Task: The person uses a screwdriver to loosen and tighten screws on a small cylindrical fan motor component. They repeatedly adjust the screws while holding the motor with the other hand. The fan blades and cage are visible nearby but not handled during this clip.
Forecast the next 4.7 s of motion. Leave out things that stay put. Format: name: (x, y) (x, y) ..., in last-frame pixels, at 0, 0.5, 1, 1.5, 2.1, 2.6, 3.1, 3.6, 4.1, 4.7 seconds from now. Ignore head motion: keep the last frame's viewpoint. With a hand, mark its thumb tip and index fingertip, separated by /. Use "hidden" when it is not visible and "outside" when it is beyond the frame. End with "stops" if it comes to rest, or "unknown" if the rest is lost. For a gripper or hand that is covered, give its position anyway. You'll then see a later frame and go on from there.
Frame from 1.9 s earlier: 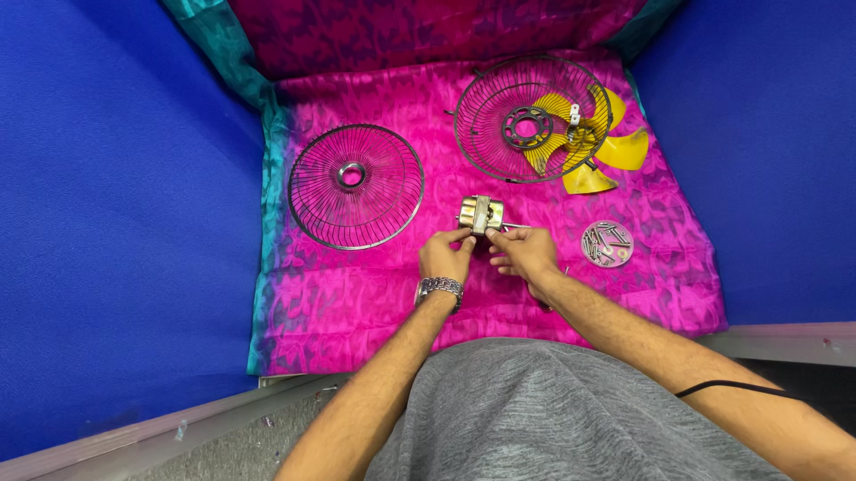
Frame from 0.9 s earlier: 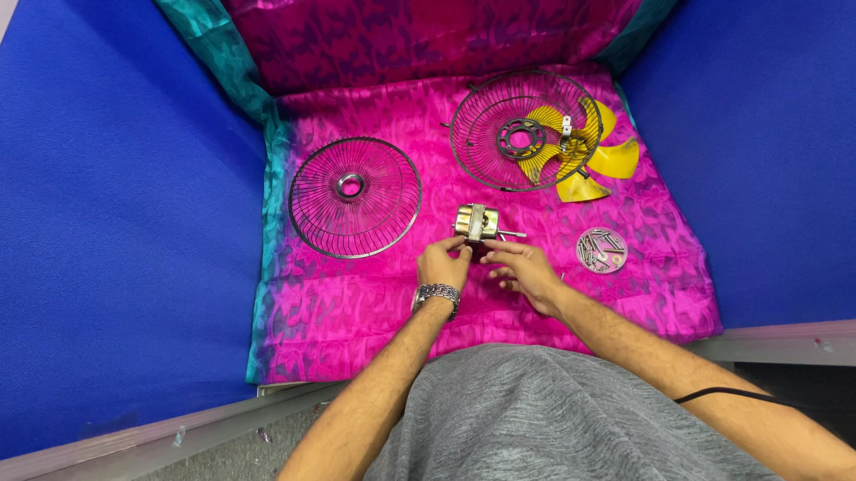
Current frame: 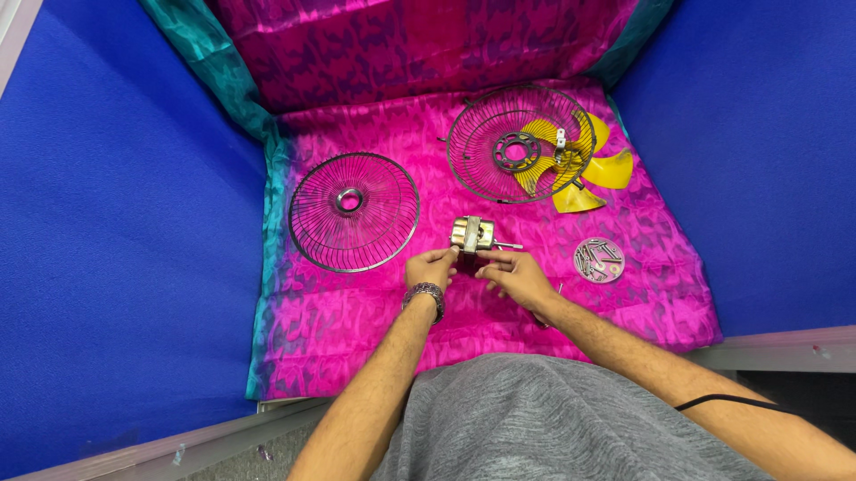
screwdriver with black and red handle: hidden hidden hidden hidden hidden hidden hidden (525, 296) (518, 293) (582, 275)
left hand: (455, 250)/(451, 254) (455, 253)/(447, 243) (460, 269)/(453, 233) (458, 258)/(450, 245) (460, 262)/(450, 245) (454, 252)/(449, 246) (460, 252)/(453, 244) (455, 257)/(447, 244) (455, 256)/(454, 250) (454, 261)/(453, 253)
right hand: (486, 272)/(479, 255) (486, 272)/(479, 257) (485, 273)/(478, 258) (486, 273)/(479, 259) (487, 274)/(479, 257) (487, 274)/(478, 257) (489, 270)/(480, 259) (514, 276)/(515, 269) (520, 313)/(530, 305) (613, 276)/(615, 267)

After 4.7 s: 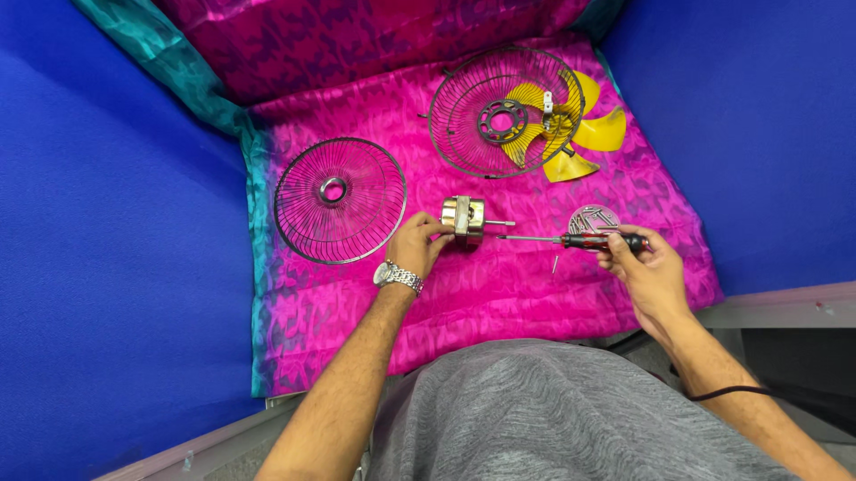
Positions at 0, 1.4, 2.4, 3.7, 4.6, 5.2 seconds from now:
screwdriver with black and red handle: (582, 240) (547, 236) (547, 227) (545, 232) (542, 227) (540, 225)
right hand: (614, 239)/(615, 229) (575, 234)/(573, 225) (585, 221)/(575, 219) (579, 223)/(576, 242) (570, 222)/(568, 223) (564, 224)/(567, 226)

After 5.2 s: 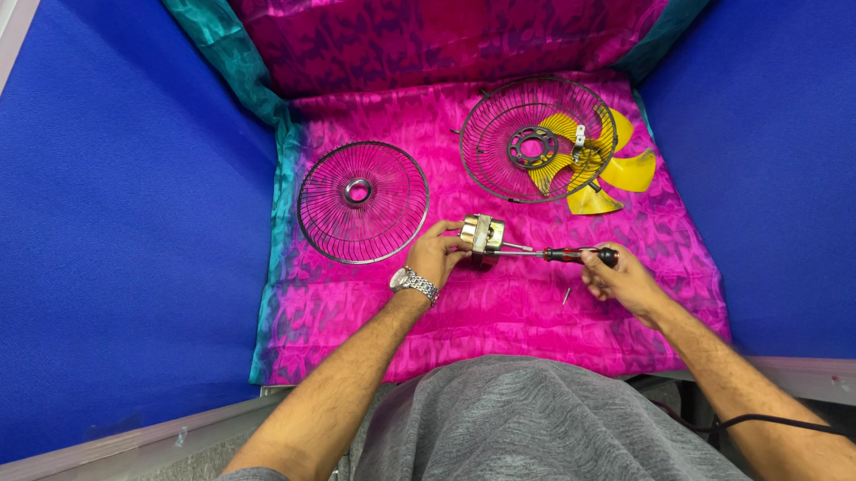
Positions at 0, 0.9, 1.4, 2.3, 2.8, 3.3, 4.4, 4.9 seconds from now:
screwdriver with black and red handle: (562, 254) (563, 250) (570, 253) (577, 267) stops
left hand: (467, 254)/(469, 245) (468, 252)/(468, 245) (470, 256)/(470, 246) (480, 252)/(489, 242) (475, 261)/(476, 256) stops
right hand: (586, 256)/(588, 259) (591, 254)/(593, 250) (596, 257)/(599, 239) (602, 280)/(596, 266) (603, 277)/(596, 280) (605, 266)/(607, 280) (604, 271)/(599, 262) (607, 266)/(600, 273)

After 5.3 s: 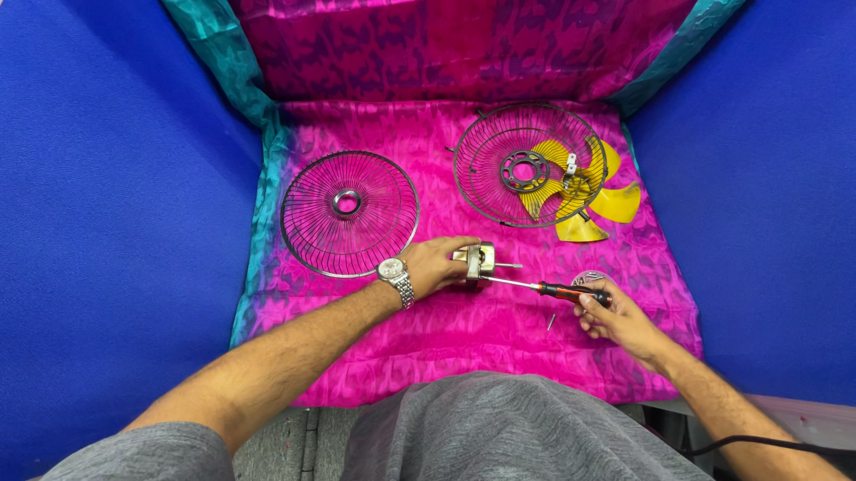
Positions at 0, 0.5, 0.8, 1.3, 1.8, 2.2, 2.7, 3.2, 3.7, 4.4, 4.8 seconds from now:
screwdriver with black and red handle: (558, 291) (559, 285) (558, 291) (559, 281) (557, 287) (556, 289) (557, 288) (562, 283) (564, 285) (559, 289) (560, 274)
left hand: (460, 281)/(468, 270) (457, 283)/(466, 273) (455, 287)/(461, 280) (455, 287)/(463, 279) (454, 291)/(456, 286) (453, 289)/(455, 285) (453, 285)/(455, 281) (458, 283)/(458, 278) (461, 281)/(461, 278) stops
right hand: (582, 299)/(576, 293) (586, 286)/(580, 294) (582, 285)/(591, 308) (581, 285)/(583, 288) (588, 289)/(586, 284) (587, 283)/(584, 293) (586, 280)/(581, 299) (592, 277)/(596, 292) (595, 282)/(591, 286) (586, 283)/(589, 307) (583, 267)/(592, 286)

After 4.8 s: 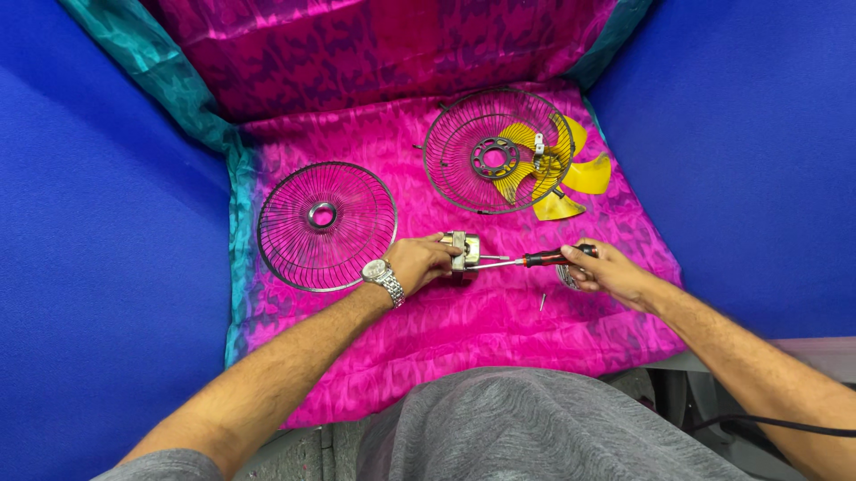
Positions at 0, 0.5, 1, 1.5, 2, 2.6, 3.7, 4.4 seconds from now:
cylindrical metal fan motor: (460, 251) (456, 249) (457, 264) (441, 264) (431, 301) (429, 314) (416, 304) (413, 298)
screwdriver with black and red handle: (540, 258) (564, 272) (560, 321) (568, 333) (549, 321) (479, 236) stops
long silver screw: (542, 302) (542, 302) (542, 302) (542, 302) (542, 302) (536, 316) (436, 317) (426, 312)
left hand: (443, 272)/(443, 269) (446, 274)/(441, 267) (472, 300)/(471, 239) (453, 271)/(437, 239) (407, 278)/(438, 298) (433, 284)/(427, 318) (414, 324)/(400, 290) (410, 322)/(395, 287)
right hand: (561, 248)/(572, 266) (599, 274)/(591, 279) (573, 347)/(581, 341) (580, 349)/(584, 341) (559, 321)/(558, 304) (543, 319)/(532, 308) (454, 316)/(451, 316) (426, 311)/(437, 313)

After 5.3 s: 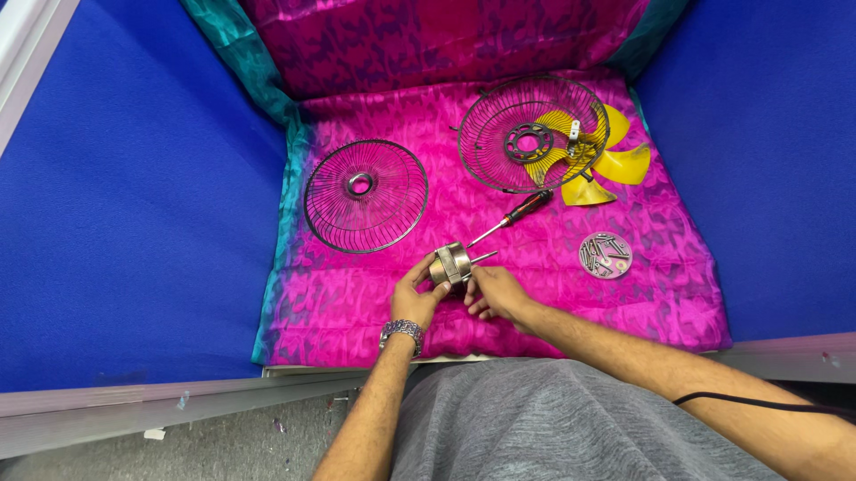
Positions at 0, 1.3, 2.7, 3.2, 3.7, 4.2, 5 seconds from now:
cylindrical metal fan motor: (449, 265) (449, 262) (462, 255) (473, 242) (479, 251) (479, 256) (474, 259)
long silver screw: hidden (461, 277) (467, 272) (483, 253) (621, 258) hidden hidden
left hand: (447, 287)/(433, 254) (455, 280)/(431, 249) (455, 273)/(452, 266) (478, 256)/(470, 253) (487, 270)/(473, 267) (485, 277)/(469, 264) (481, 276)/(454, 253)
right hand: (475, 267)/(471, 290) (465, 284)/(467, 283) (470, 281)/(471, 278) (489, 257)/(492, 250) (621, 265)/(624, 255) (622, 260)/(629, 246) (618, 258)/(618, 246)

